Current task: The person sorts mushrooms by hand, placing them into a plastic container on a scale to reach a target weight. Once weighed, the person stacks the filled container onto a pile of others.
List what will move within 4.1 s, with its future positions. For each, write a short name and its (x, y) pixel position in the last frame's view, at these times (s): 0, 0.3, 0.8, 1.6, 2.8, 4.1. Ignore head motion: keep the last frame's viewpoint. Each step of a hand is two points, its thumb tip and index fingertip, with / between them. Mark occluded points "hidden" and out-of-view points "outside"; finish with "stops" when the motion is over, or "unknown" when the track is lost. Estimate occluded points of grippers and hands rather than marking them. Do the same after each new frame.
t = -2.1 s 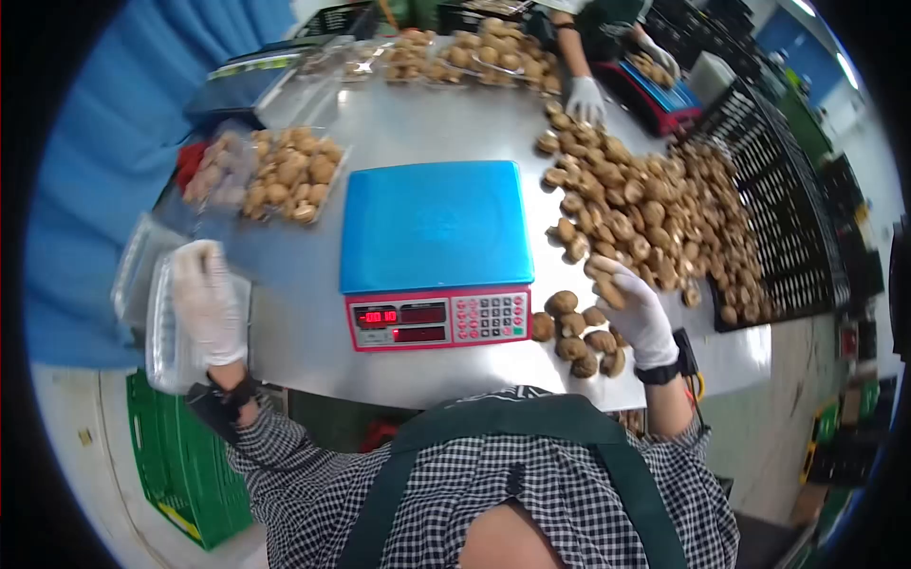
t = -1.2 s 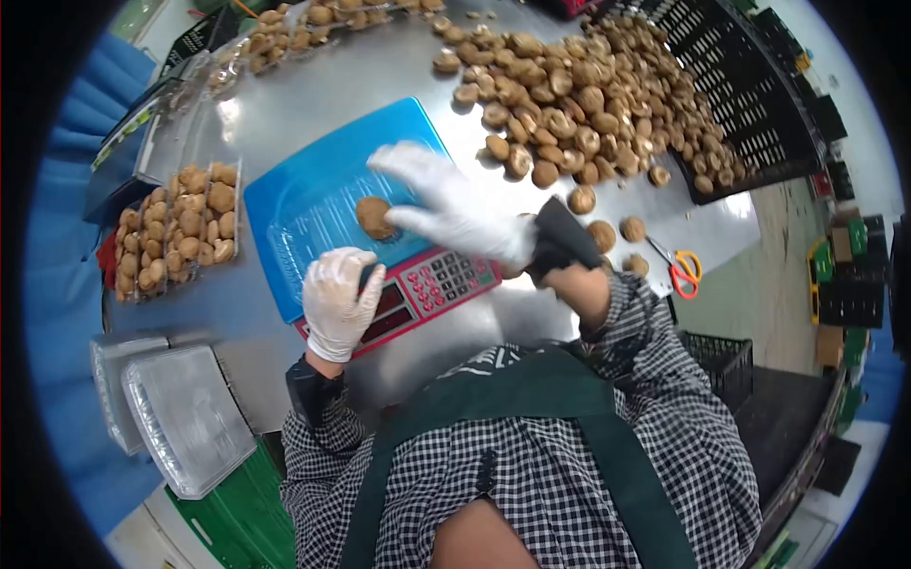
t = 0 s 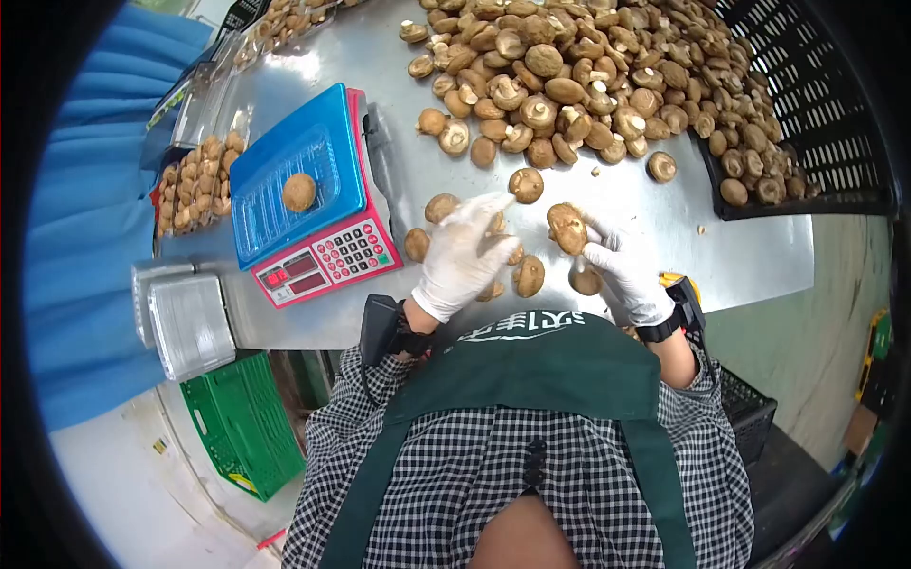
brown mushroom with cracked cap: (568, 228) (559, 233) (525, 217) hidden hidden hidden
light brown mushroom: hidden hidden hidden hidden (421, 119) (435, 136)
left hand: (512, 245)/(509, 198) (552, 263)/(541, 202) (508, 215)/(510, 189) (531, 205)/(521, 177) (445, 139)/(472, 164) (445, 153)/(425, 121)
right hand: (579, 248)/(568, 208) (574, 256)/(557, 213) (564, 238)/(556, 186) (602, 221)/(594, 221) (508, 181)/(506, 129) (536, 238)/(528, 199)

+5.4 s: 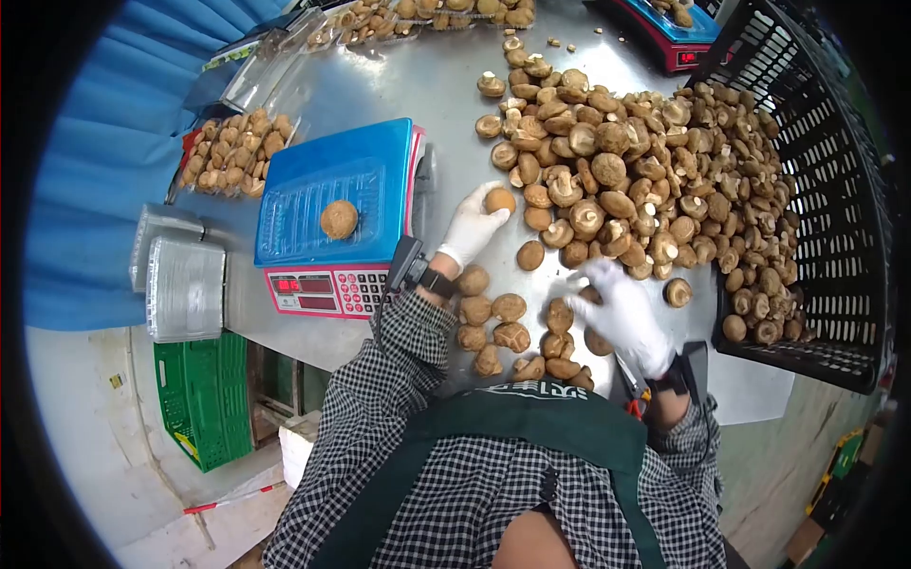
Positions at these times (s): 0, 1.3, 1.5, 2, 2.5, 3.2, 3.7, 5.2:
light brown mushroom: (500, 202) (500, 214) (493, 217) (482, 227) (469, 239) (453, 271) (349, 270) (319, 189)
wide flat brown mushroom: hidden (519, 230) (519, 230) (519, 231) (481, 240) (461, 278) (347, 278) (317, 178)
oval brown mushroom: hidden hidden hidden hidden (519, 226) (511, 236) (423, 242) (308, 200)
small stemmed brown mushroom: hidden hidden hidden hidden hidden hidden (471, 251) (363, 197)
left hand: (507, 211)/(501, 184) (506, 220)/(507, 198) (493, 222)/(498, 200) (529, 247)/(517, 211) (497, 255)/(481, 225) (477, 289)/(460, 255) (382, 290)/(351, 246) (315, 193)/(307, 169)
right hand: (569, 301)/(577, 275) (562, 294)/(564, 276) (548, 268)/(551, 247) (544, 262)/(545, 219) (529, 242)/(534, 202) (539, 250)/(530, 216) (474, 281)/(465, 211) (342, 198)/(363, 170)

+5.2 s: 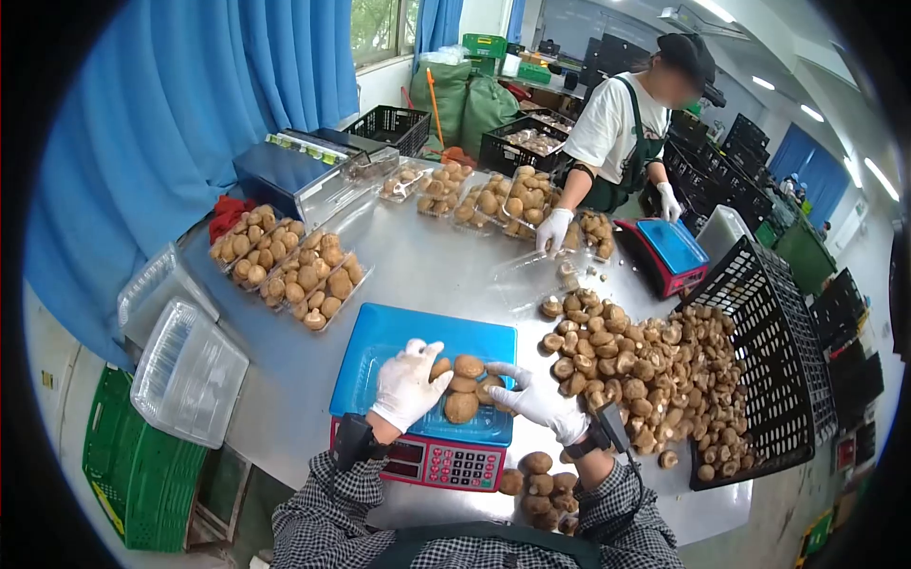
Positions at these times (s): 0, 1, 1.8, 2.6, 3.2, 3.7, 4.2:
light brown mushroom: (441, 368) hidden (438, 362) (435, 374) (422, 365) stops
wide flat brown mushroom: (468, 366) (454, 340) (440, 342) (437, 354) (498, 415) (494, 412) (593, 423)
small stemmed brown mushroom: (488, 388) (496, 370) (483, 376) stops
dark brown mushroom: hidden (523, 373) (494, 413) (483, 409) (531, 454) (572, 489) (622, 544)
left hand: (447, 374)/(441, 348) (460, 350)/(454, 329) (440, 346)/(440, 331) (428, 353)/(434, 345) (497, 426)/(491, 384) (483, 430)/(484, 389) (591, 463)/(600, 427)
right hand: (487, 389)/(490, 365) (500, 379)/(510, 365) (481, 429)/(486, 394) (482, 430)/(492, 394) (491, 435)/(499, 395) (587, 478)/(561, 479) (619, 551)/(616, 545)

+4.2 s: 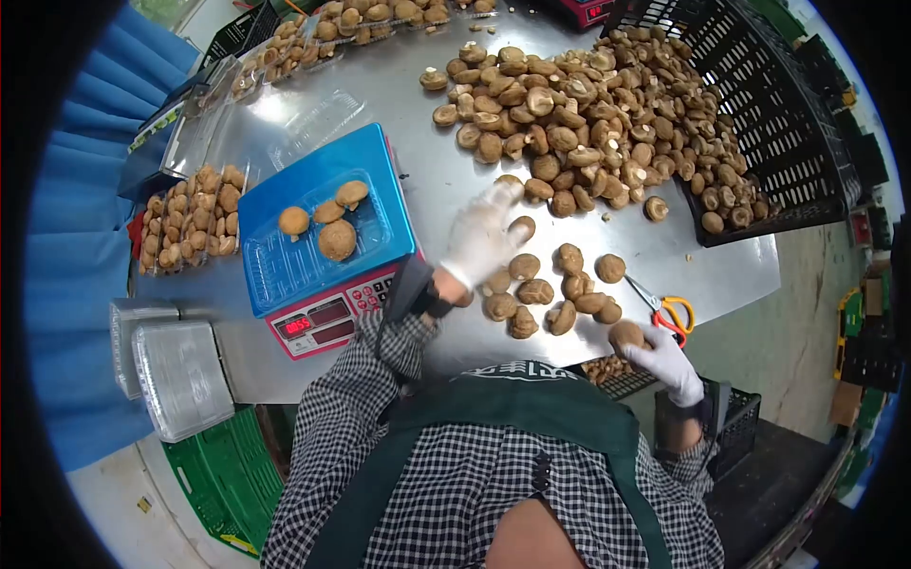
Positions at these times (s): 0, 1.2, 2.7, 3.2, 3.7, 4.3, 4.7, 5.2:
dark brown mushroom: (626, 337) (609, 268) stops
round brown mushroom: (522, 228) (526, 230) (302, 250) (309, 249) stops
dark-capped mushroom: hidden (621, 205) (358, 223) (363, 231) stops
oval tan mushroom: hidden hidden (386, 223) (405, 220) (337, 187) (306, 199) (286, 199) (254, 237)
left hand: (535, 238)/(527, 189) (536, 245)/(521, 219) (311, 264)/(282, 243) (309, 268)/(284, 243) (301, 262)/(267, 236) (290, 263)/(266, 247) (286, 267)/(266, 257) (285, 273)/(274, 272)
right hand: (622, 349)/(621, 338) (611, 213)/(616, 195) (365, 245)/(358, 196) (386, 238)/(381, 198) (323, 202)/(332, 179) (317, 208)/(308, 180) (292, 214)/(286, 180) (269, 246)/(251, 223)

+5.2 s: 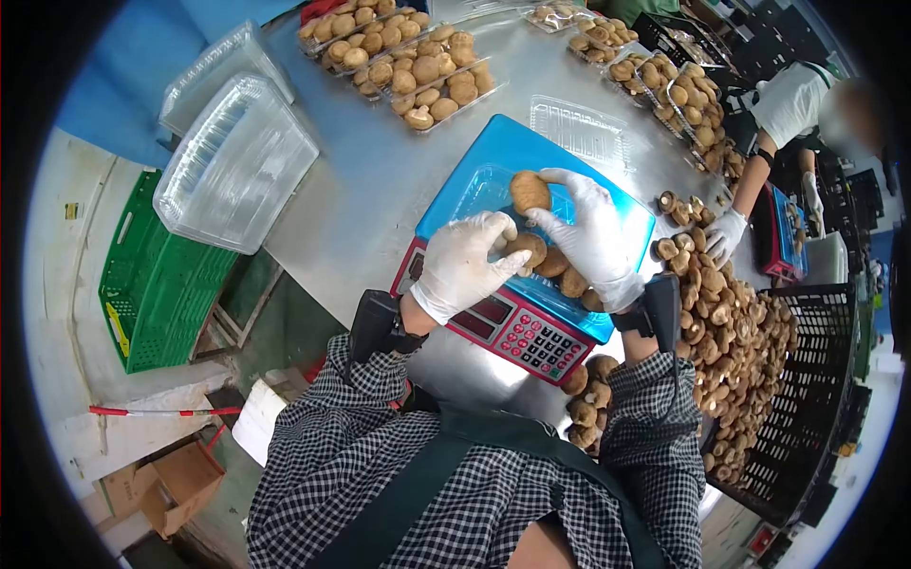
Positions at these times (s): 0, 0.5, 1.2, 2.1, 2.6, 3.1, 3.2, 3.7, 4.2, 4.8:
oval tan mushroom: (530, 192) (560, 222) stops
brown mushroom with pale underside: hidden hidden hidden hidden hidden hidden hidden (675, 404) (681, 394) (693, 410)
left hand: (522, 256)/(507, 238) (539, 235)/(543, 196) (645, 334)/(665, 311) (674, 385)/(673, 372) (688, 369)/(689, 384) (680, 394)/(682, 380) (676, 391)/(685, 377) (667, 406)/(676, 393) (682, 406)/(682, 390) (693, 407)/(689, 403)
right hand: (532, 217)/(542, 180) (564, 236)/(576, 206) (696, 393)/(704, 388) (695, 435)/(690, 425) (687, 425)/(687, 414) (700, 435)/(691, 422) (692, 434)/(685, 421) (685, 428)/(690, 417) (669, 420)/(683, 409) (664, 414)/(680, 404)

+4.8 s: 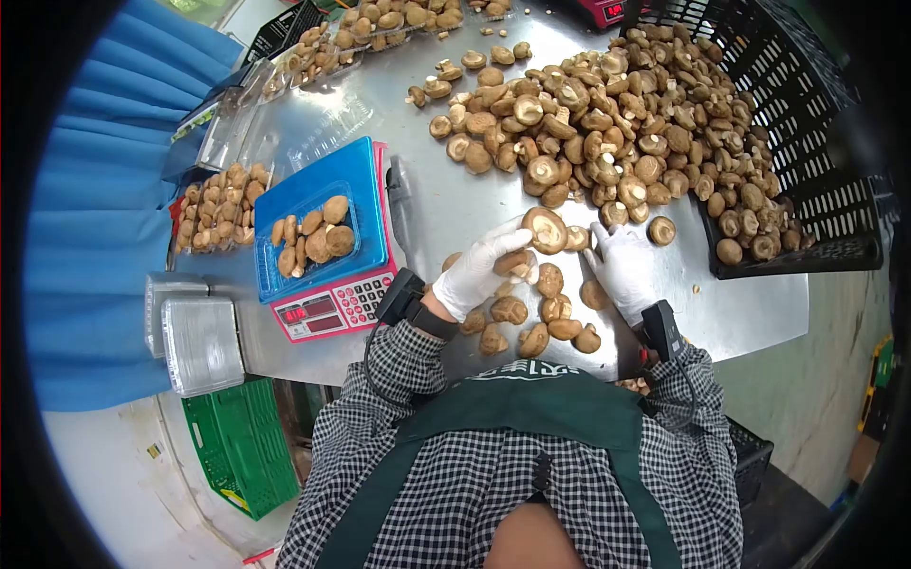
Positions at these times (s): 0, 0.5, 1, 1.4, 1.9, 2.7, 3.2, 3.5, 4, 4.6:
plump brown mushroom: (587, 241) (575, 238) (508, 234) (550, 198) (661, 218) (586, 248) (292, 240) (241, 257) (248, 256) (257, 251)
brown mushroom with pale underside: (544, 229) (489, 248) (467, 288) hidden hidden hidden hidden hidden hidden hidden
round golden-brown mushroom: hidden hidden hidden hidden (573, 212) (479, 224) (270, 274) (281, 273) (270, 278) (269, 276)
left hand: (520, 230)/(542, 225) (478, 247)/(509, 252) (463, 268)/(477, 266) (532, 308)/(519, 270) (574, 248)/(569, 214) (458, 229)/(467, 231) (259, 277)/(264, 279) (267, 279)/(271, 283) (255, 277)/(253, 273) (256, 263)/(259, 247)
right hand: (588, 251)/(597, 226) (576, 253)/(582, 229) (534, 238)/(515, 233) (568, 201)/(544, 209) (679, 225)/(647, 220) (600, 259)/(582, 251) (300, 243)/(312, 233) (242, 254)/(251, 243) (242, 253)/(255, 237) (268, 263)/(263, 234)

